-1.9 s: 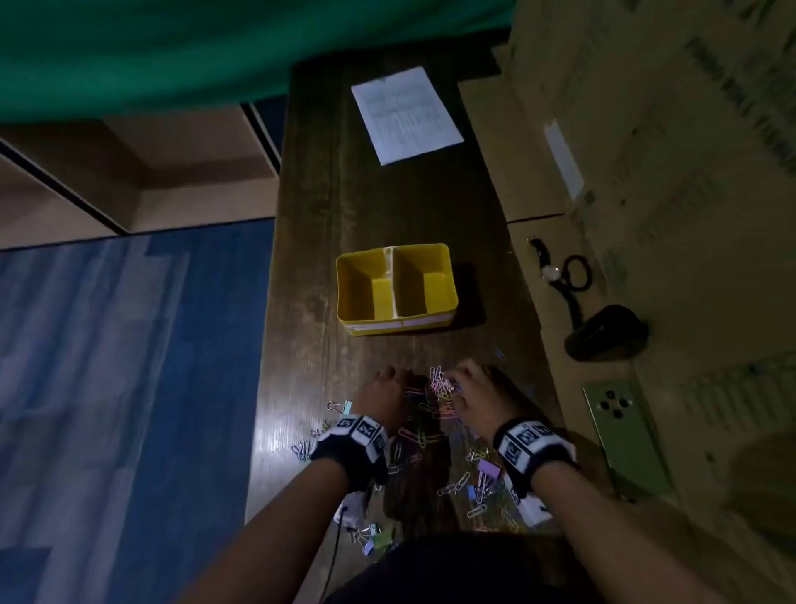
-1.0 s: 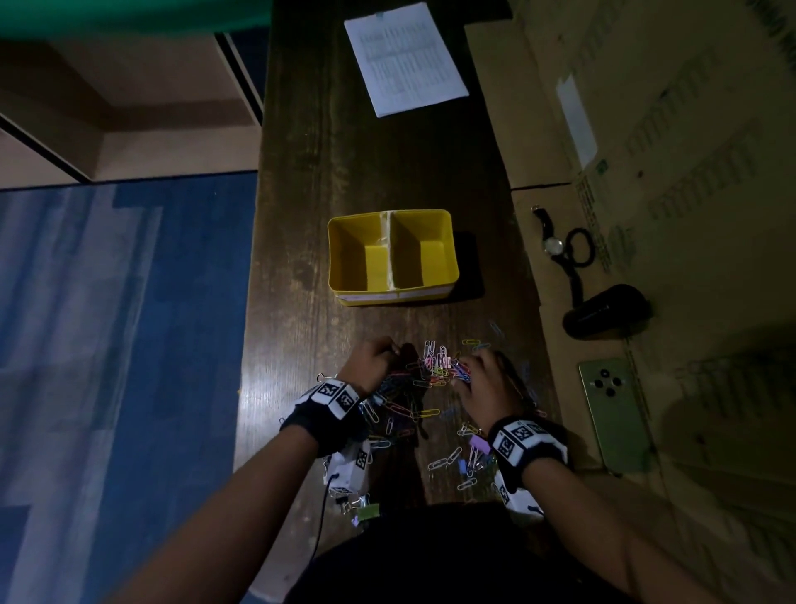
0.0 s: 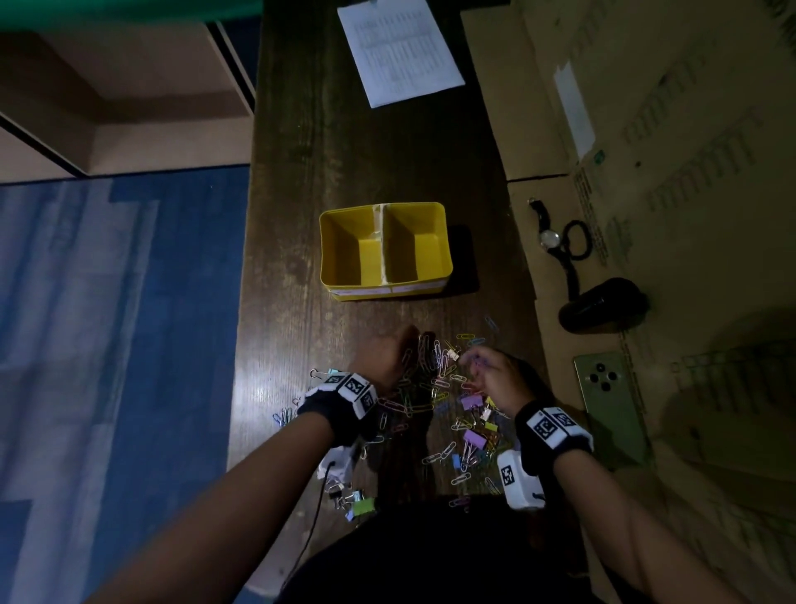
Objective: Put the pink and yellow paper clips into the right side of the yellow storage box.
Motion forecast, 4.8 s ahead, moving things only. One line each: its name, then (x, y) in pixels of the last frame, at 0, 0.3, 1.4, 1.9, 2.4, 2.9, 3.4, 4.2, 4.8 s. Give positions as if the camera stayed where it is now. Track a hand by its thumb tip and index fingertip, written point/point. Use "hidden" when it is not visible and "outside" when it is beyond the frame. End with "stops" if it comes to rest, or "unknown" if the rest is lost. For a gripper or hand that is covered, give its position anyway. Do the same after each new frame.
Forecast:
small gold binder clip: (453, 355) (453, 355) hidden hidden (446, 356) (456, 371) (432, 317) stops
few pink and orange paper clips: hidden (430, 359) (416, 268) (412, 245) stops
left hand: (415, 353)/(418, 333) (429, 368)/(428, 337) (415, 279)/(425, 276) (445, 339)/(456, 322) (436, 354)/(432, 348) (434, 352)/(430, 342) (423, 364)/(427, 348) (432, 384)/(437, 354) (397, 348)/(409, 344)
right hand: (479, 371)/(460, 368) (455, 379)/(464, 371) (467, 279)/(455, 275) (461, 354)/(457, 356) (441, 364)/(445, 345) (462, 375)/(450, 356) (480, 337)/(472, 320) (476, 345)/(476, 321) (459, 407)/(435, 382)

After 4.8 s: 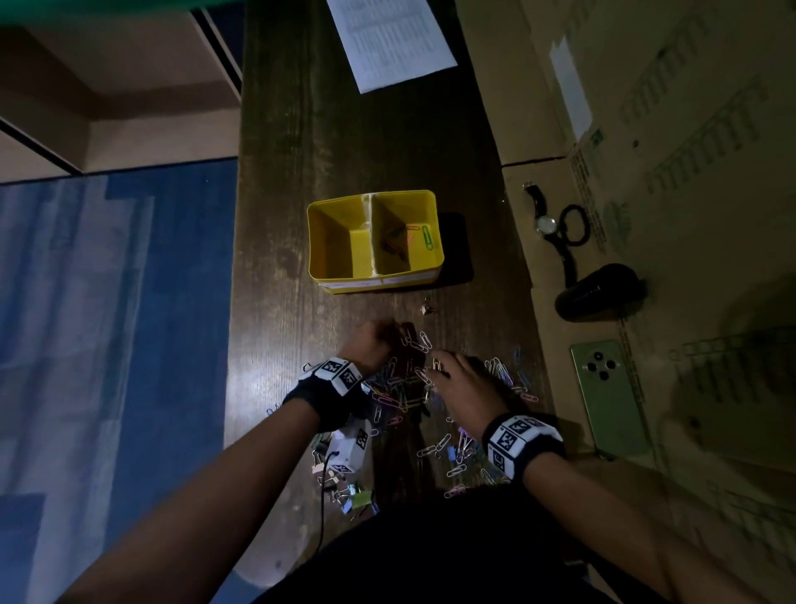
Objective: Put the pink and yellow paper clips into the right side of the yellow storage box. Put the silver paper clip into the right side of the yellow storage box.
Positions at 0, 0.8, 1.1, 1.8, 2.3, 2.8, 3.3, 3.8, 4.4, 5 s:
small bunch of pink and silver paper clips: hidden (418, 377) (434, 352) (418, 237) (416, 247) stops
left hand: (390, 340)/(402, 336) (390, 370)/(382, 350) (394, 345)/(390, 348) (387, 229)/(399, 227) (381, 310)/(391, 299) (409, 360)/(414, 324) (405, 350)/(404, 329) (412, 367)/(407, 345) (415, 385)/(408, 359) (415, 374)/(418, 340)
right hand: (454, 399)/(430, 374) (445, 390)/(421, 366) (441, 357)/(433, 350) (424, 235)/(415, 224) (437, 273)/(410, 227) (432, 362)/(428, 354) (447, 397)/(422, 371) (432, 406)/(419, 389) (459, 370)/(447, 366) (494, 338)/(492, 354)

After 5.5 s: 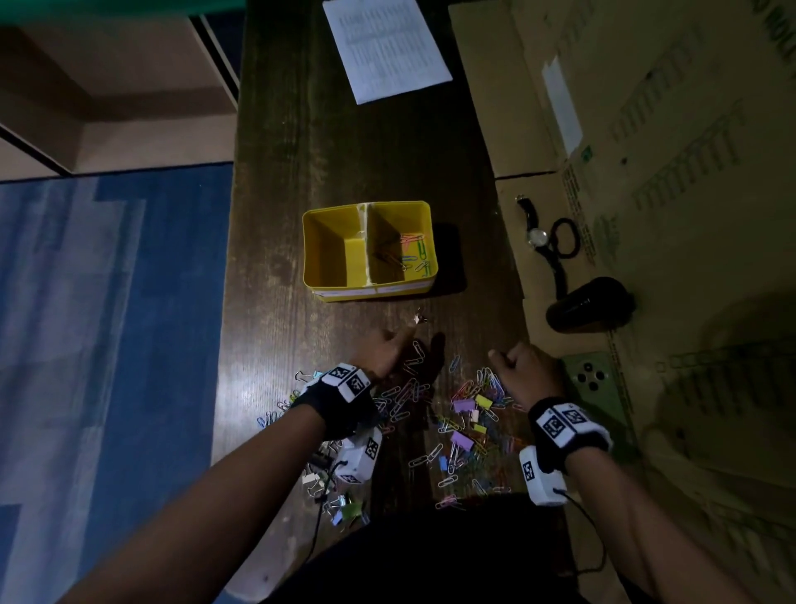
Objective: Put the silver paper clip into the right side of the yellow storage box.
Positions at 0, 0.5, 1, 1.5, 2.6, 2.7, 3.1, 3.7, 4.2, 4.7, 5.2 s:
small cream binder clip: (474, 415) (474, 415) (474, 415) (474, 415) (474, 415) (474, 415) (474, 415) (474, 415) (457, 367) (445, 350) (445, 350)
bunch of blue, pink and yellow paper clips: (486, 372) (485, 367) (520, 373) (516, 366) (413, 251) stops
left hand: (413, 324)/(406, 363) (425, 368)/(418, 348) (448, 382)/(445, 358) (466, 394)/(461, 369) (393, 236)/(395, 238) (409, 286)/(409, 279) (415, 362)/(417, 342) (415, 366)/(411, 347) (418, 394)/(418, 367) (407, 361)/(408, 348) (424, 349)/(418, 375)
right hand: (492, 349)/(510, 374) (482, 364)/(490, 380) (519, 360)/(507, 346) (520, 349)/(501, 338) (487, 279)/(476, 271) (484, 310)/(480, 306) (477, 349)/(464, 336) (472, 369)/(449, 354) (480, 392)/(465, 381) (483, 372)/(478, 373) (482, 344)/(486, 367)

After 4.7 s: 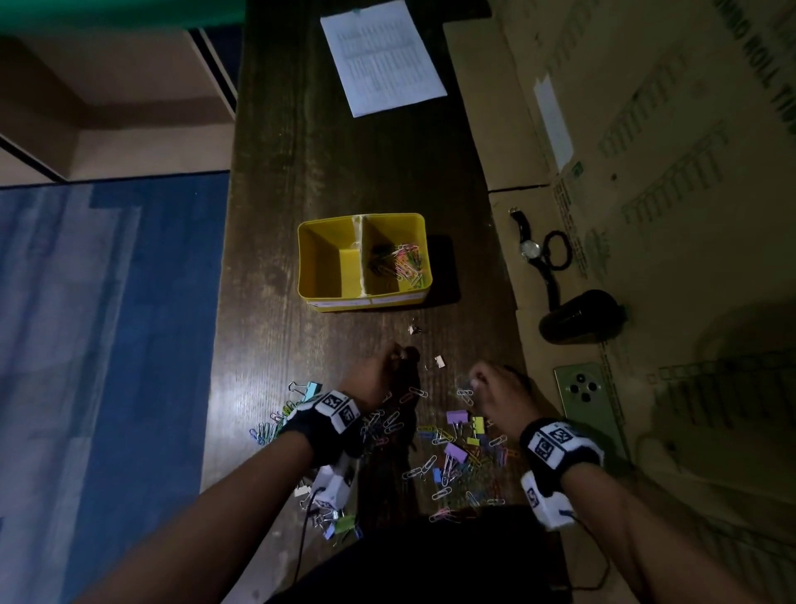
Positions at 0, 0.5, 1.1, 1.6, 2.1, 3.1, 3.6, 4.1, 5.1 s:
bunch of mixed colour paper clips: hidden hidden hidden hidden hidden (506, 392) (503, 384) (394, 253) (407, 264)
left hand: (402, 372)/(402, 359) (418, 360)/(412, 386) (421, 380)/(418, 357) (421, 381)/(418, 360) (434, 379)/(428, 362) (428, 395)/(420, 377) (414, 326)/(425, 319) (377, 232)/(390, 254) (402, 399)/(403, 377)
right hand: (477, 383)/(472, 383) (476, 355)/(480, 378) (463, 396)/(467, 395) (472, 409)/(468, 396) (468, 404)/(465, 392) (491, 407)/(506, 394) (501, 389)/(504, 393) (400, 246)/(391, 253) (501, 384)/(497, 383)

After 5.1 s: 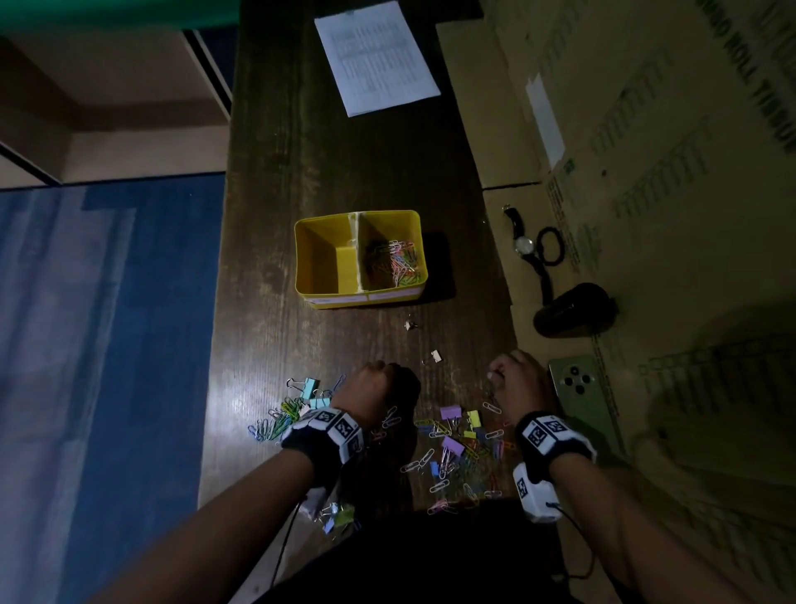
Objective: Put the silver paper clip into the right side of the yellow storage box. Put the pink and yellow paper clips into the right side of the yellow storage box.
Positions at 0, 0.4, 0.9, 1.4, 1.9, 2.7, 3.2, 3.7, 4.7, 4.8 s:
left hand: (399, 393)/(400, 373) (381, 385)/(390, 366) (377, 414)/(373, 393) (390, 383)/(385, 368) (384, 377)/(387, 383) (405, 373)/(394, 351) (406, 367)/(412, 383) (458, 362)/(463, 377) (473, 395)/(472, 364) (476, 386)/(467, 360)
right hand: (497, 378)/(493, 377) (507, 389)/(497, 362) (506, 391)/(503, 373) (501, 418)/(484, 395) (527, 399)/(510, 393) (520, 428)/(511, 416) (498, 390)/(503, 399) (498, 417)/(500, 412) (529, 406)/(531, 425) (519, 404)/(526, 414)

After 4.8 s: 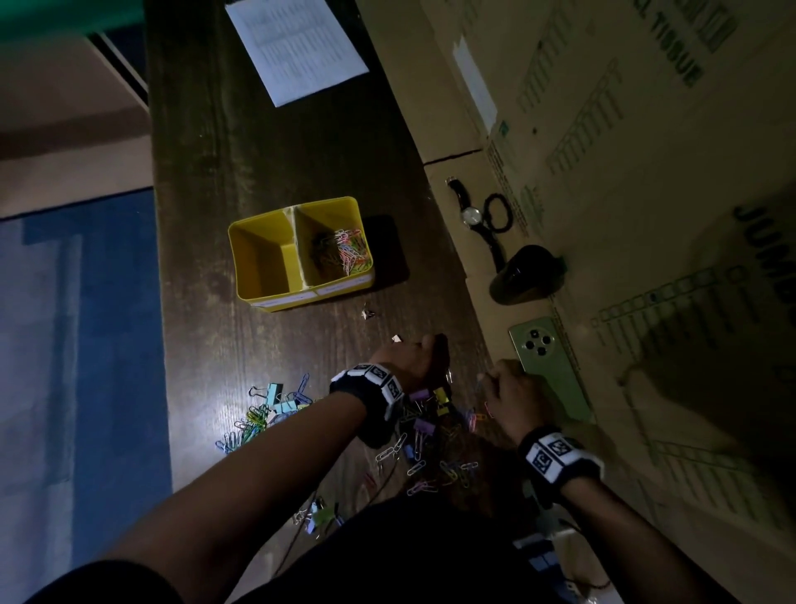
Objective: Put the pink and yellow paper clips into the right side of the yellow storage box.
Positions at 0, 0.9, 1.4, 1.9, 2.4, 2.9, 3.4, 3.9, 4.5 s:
bunch of pink and blue paper clips: hidden (475, 394) (499, 387) (484, 413) (467, 412) (371, 240) (347, 253) stops
small bunch of coloured paper clips: hidden hidden hidden hidden hidden hidden hidden (459, 465) (446, 450)
left hand: (439, 364)/(428, 340) (437, 363)/(431, 345) (446, 363)/(444, 349) (451, 374)/(454, 365) (413, 342)/(418, 339) (319, 225)/(328, 237) (337, 304)/(337, 311) (420, 502)/(427, 472) (421, 478)/(424, 443)
right hand: (483, 375)/(493, 383) (472, 384)/(481, 380) (496, 370)/(493, 373) (474, 409)/(492, 405) (468, 420)/(474, 409) (364, 249)/(360, 255) (422, 318)/(415, 312) (462, 489)/(459, 441) (454, 483)/(439, 448)

